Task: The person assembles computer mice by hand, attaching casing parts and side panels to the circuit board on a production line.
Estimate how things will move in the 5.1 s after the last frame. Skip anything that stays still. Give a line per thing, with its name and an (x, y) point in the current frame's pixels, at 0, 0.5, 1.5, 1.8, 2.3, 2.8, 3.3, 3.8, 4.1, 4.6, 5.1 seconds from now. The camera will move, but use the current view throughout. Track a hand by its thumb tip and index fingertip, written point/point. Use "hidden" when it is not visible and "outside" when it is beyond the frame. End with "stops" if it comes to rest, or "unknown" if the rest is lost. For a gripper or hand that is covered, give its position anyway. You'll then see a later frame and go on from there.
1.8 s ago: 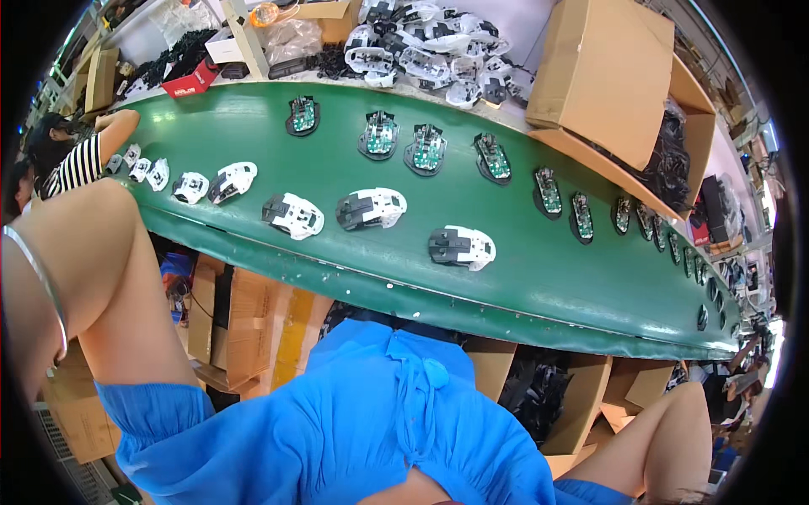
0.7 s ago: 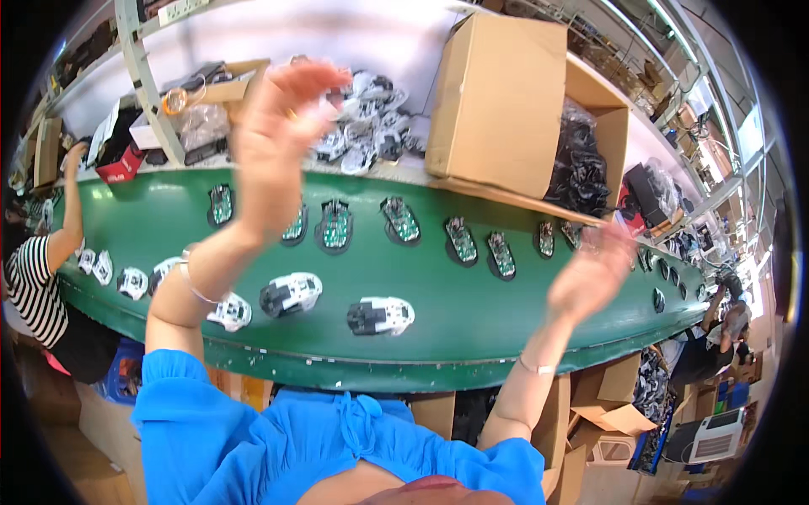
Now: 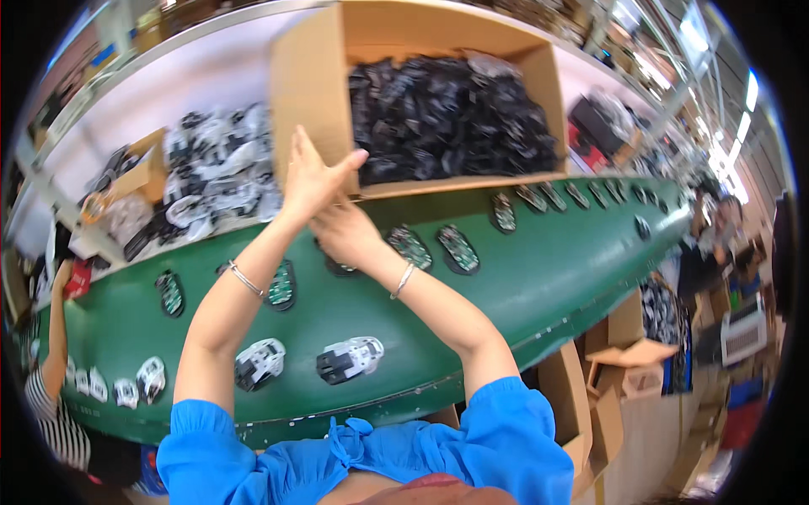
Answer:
large wide cardboard box of black panels: (436, 107) (425, 130) (418, 127) (408, 131) stops
left hand: (351, 155)/(296, 129) (332, 139)/(312, 130) (335, 149)/(296, 126) (267, 293)/(265, 263) (246, 441)/(254, 436) (293, 404)/(297, 398) (350, 354)/(354, 349) (368, 371)/(367, 366) (342, 400)/(338, 396) (327, 436)/(321, 435) (363, 443)/(356, 424)
right hand: (326, 241)/(314, 225) (439, 435)/(470, 412) (521, 438)/(530, 431) (540, 426)/(551, 419) (440, 475)/(444, 463) (435, 447)/(436, 443) (467, 429)/(468, 430) (488, 379)/(489, 380) (460, 345)/(461, 347) (431, 333)/(437, 334) (478, 395)/(477, 386)

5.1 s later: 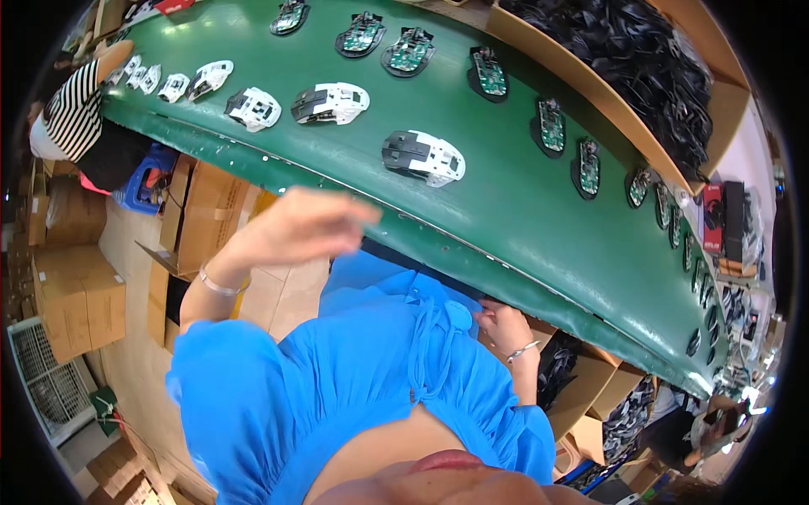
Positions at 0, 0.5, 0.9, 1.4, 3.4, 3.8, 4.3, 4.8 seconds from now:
white and black mouse shell: (423, 158) (451, 157) (463, 151) (485, 133) (326, 99) (329, 131) (430, 168) (431, 139)
bunch of black side panels: hidden hidden hidden hidden (389, 64) (339, 67) (343, 73) (343, 73)
left hand: (352, 251)/(364, 227) (436, 175)/(453, 135) (464, 165)/(465, 143) (480, 149)/(487, 130) (317, 103)/(344, 90) (318, 146)/(333, 115) (401, 178)/(443, 159) (437, 169)/(416, 117)
right hand: (477, 317)/(481, 310) (512, 293)/(511, 268) (629, 89)/(627, 69) (636, 115)/(643, 82) (385, 42)/(383, 31) (346, 61)/(353, 33) (594, 51)/(590, 40) (566, 27)/(568, 20)

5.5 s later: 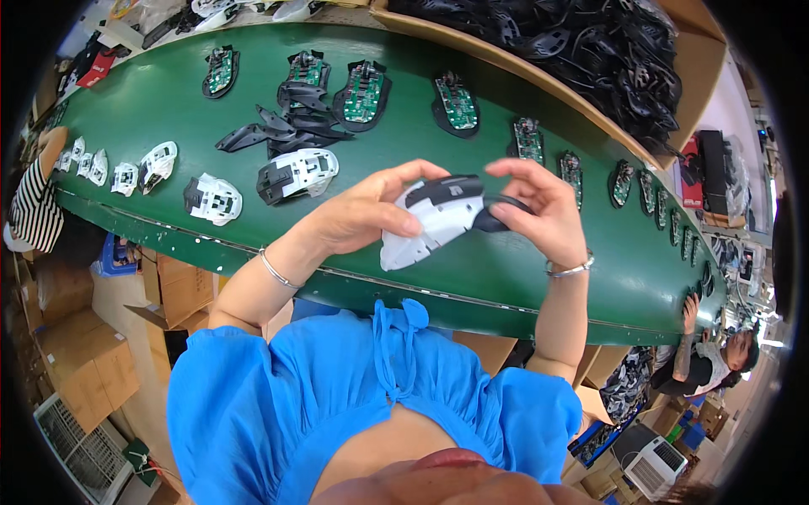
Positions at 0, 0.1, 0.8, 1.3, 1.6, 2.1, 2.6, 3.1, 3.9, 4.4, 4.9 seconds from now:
white and black mouse shell: (432, 221) (440, 213) (449, 201) (412, 164) (402, 163) (397, 164) (396, 164) (384, 161) (374, 160) (368, 226) (353, 217)
black mouse side panel: (501, 212) (496, 200) (468, 136) (460, 175) (446, 165) (431, 172) (440, 172) (466, 157) (430, 162) (440, 181) (398, 206)
left hand: (419, 225)/(451, 176) (428, 230)/(457, 178) (450, 214)/(448, 153) (386, 141)/(398, 124) (380, 150)/(388, 126) (369, 142)/(381, 123) (382, 153)/(381, 124) (384, 169)/(373, 123) (332, 128)/(367, 120) (339, 224)/(392, 207) (367, 256)/(337, 200)
right hand: (499, 206)/(495, 166) (493, 186)/(492, 143) (481, 147)/(483, 153) (473, 171)/(481, 189) (452, 164)/(464, 185) (439, 164)/(453, 185) (448, 169)/(461, 186) (453, 175)/(458, 169) (440, 183)/(448, 166) (451, 185)/(447, 181) (407, 208)/(401, 209)

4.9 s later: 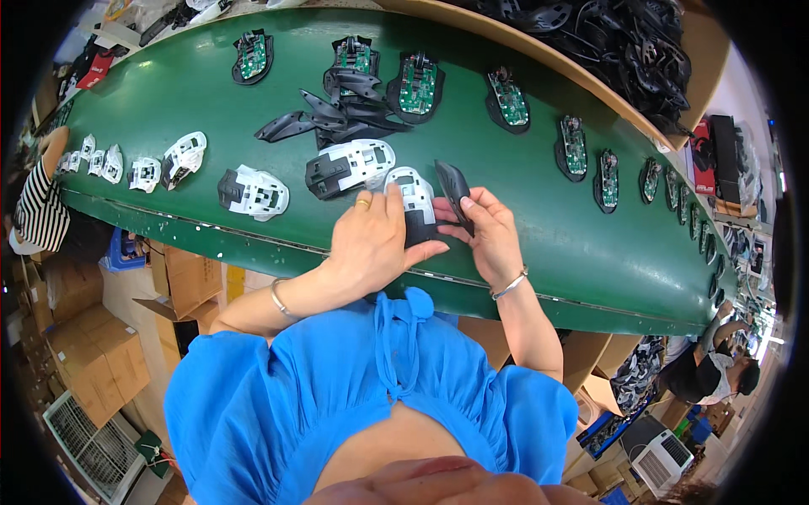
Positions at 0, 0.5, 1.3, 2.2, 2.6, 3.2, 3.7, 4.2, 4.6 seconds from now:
white and black mouse shell: (411, 206) (408, 180) (415, 162) (422, 171) (425, 178) (402, 165) (392, 157) (412, 185) (408, 160)
black mouse side panel: (455, 196) (491, 189) (442, 163) (447, 186) (448, 200) (433, 184) (413, 168) (430, 210) (429, 185)
left hand: (425, 245)/(395, 188) (411, 180)/(422, 158) (439, 221)/(420, 134) (416, 216)/(411, 130) (416, 223)/(403, 142) (400, 175)/(402, 140) (402, 214)/(384, 134) (406, 232)/(380, 142) (414, 219)/(370, 127)
right hand: (465, 198)/(458, 199) (488, 197)/(484, 203) (436, 186)/(458, 206) (433, 196)/(432, 160) (452, 168)/(443, 155) (449, 171)/(456, 203) (418, 164)/(431, 195) (473, 149)/(432, 177) (474, 112)/(423, 144)

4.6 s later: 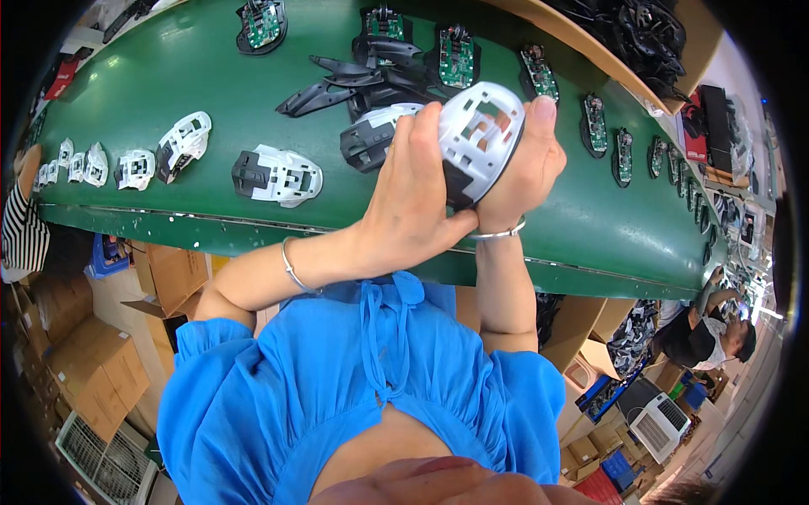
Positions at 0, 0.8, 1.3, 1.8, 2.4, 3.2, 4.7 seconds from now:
white and black mouse shell: (478, 141) (342, 146) (318, 116) (356, 107) (356, 107) (403, 134) (362, 176)
black mouse side panel: (501, 169) hidden hidden hidden hidden hidden (360, 133)
black mouse side panel: hidden hidden (424, 63) (431, 98) (397, 115) (436, 148) (379, 213)
left hand: (470, 201)/(440, 104) (330, 130)/(371, 118) (302, 96)/(318, 94) (335, 81)/(352, 83) (337, 98)/(339, 83) (397, 188)/(361, 102) (343, 239)/(336, 137)
right hand: (554, 102)/(496, 127) (404, 193)/(411, 147) (423, 60)/(446, 65) (425, 108)/(429, 89) (386, 123)/(414, 77) (478, 81)/(428, 127) (394, 220)/(390, 162)

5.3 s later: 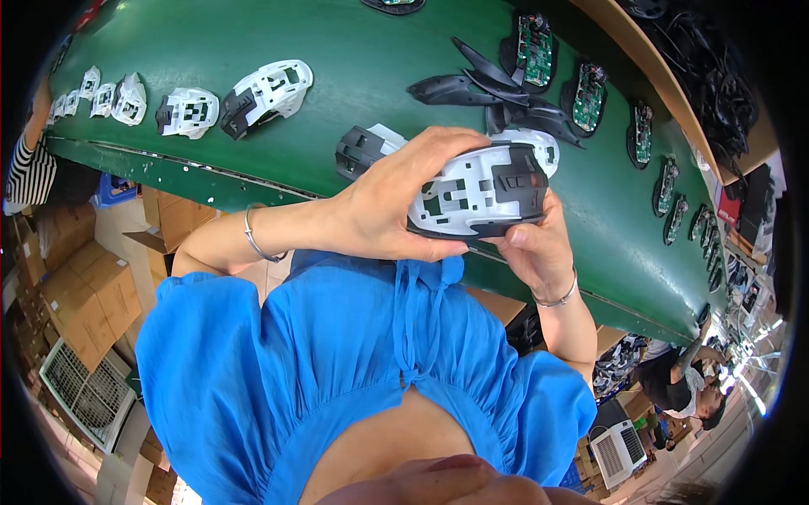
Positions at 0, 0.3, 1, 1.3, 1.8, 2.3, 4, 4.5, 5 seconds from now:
white and black mouse shell: (478, 191) (477, 186) (463, 157) (428, 115) (445, 114) (449, 156) (337, 135) (357, 118) (339, 118)
black mouse side panel: (480, 148) (481, 147) hidden hidden hidden (453, 112) hidden (316, 147) (306, 149)
black mouse side panel: (480, 231) (480, 228) (479, 200) (463, 130) (472, 135) (451, 194) hidden (400, 153) (377, 148)
left hand: (455, 249)/(488, 144) (447, 243)/(482, 144) (468, 192)/(466, 111) (459, 122)/(438, 74) (451, 172)/(436, 78) (421, 206)/(449, 99) (261, 58)/(340, 77) (294, 104)/(324, 85) (292, 103)/(289, 103)
right hand: (511, 234)/(498, 173) (495, 240)/(502, 173) (492, 153)/(484, 126) (464, 147)/(461, 123) (422, 191)/(437, 151) (452, 201)/(483, 104) (301, 194)/(392, 92) (318, 177)/(408, 76) (313, 172)/(386, 77)

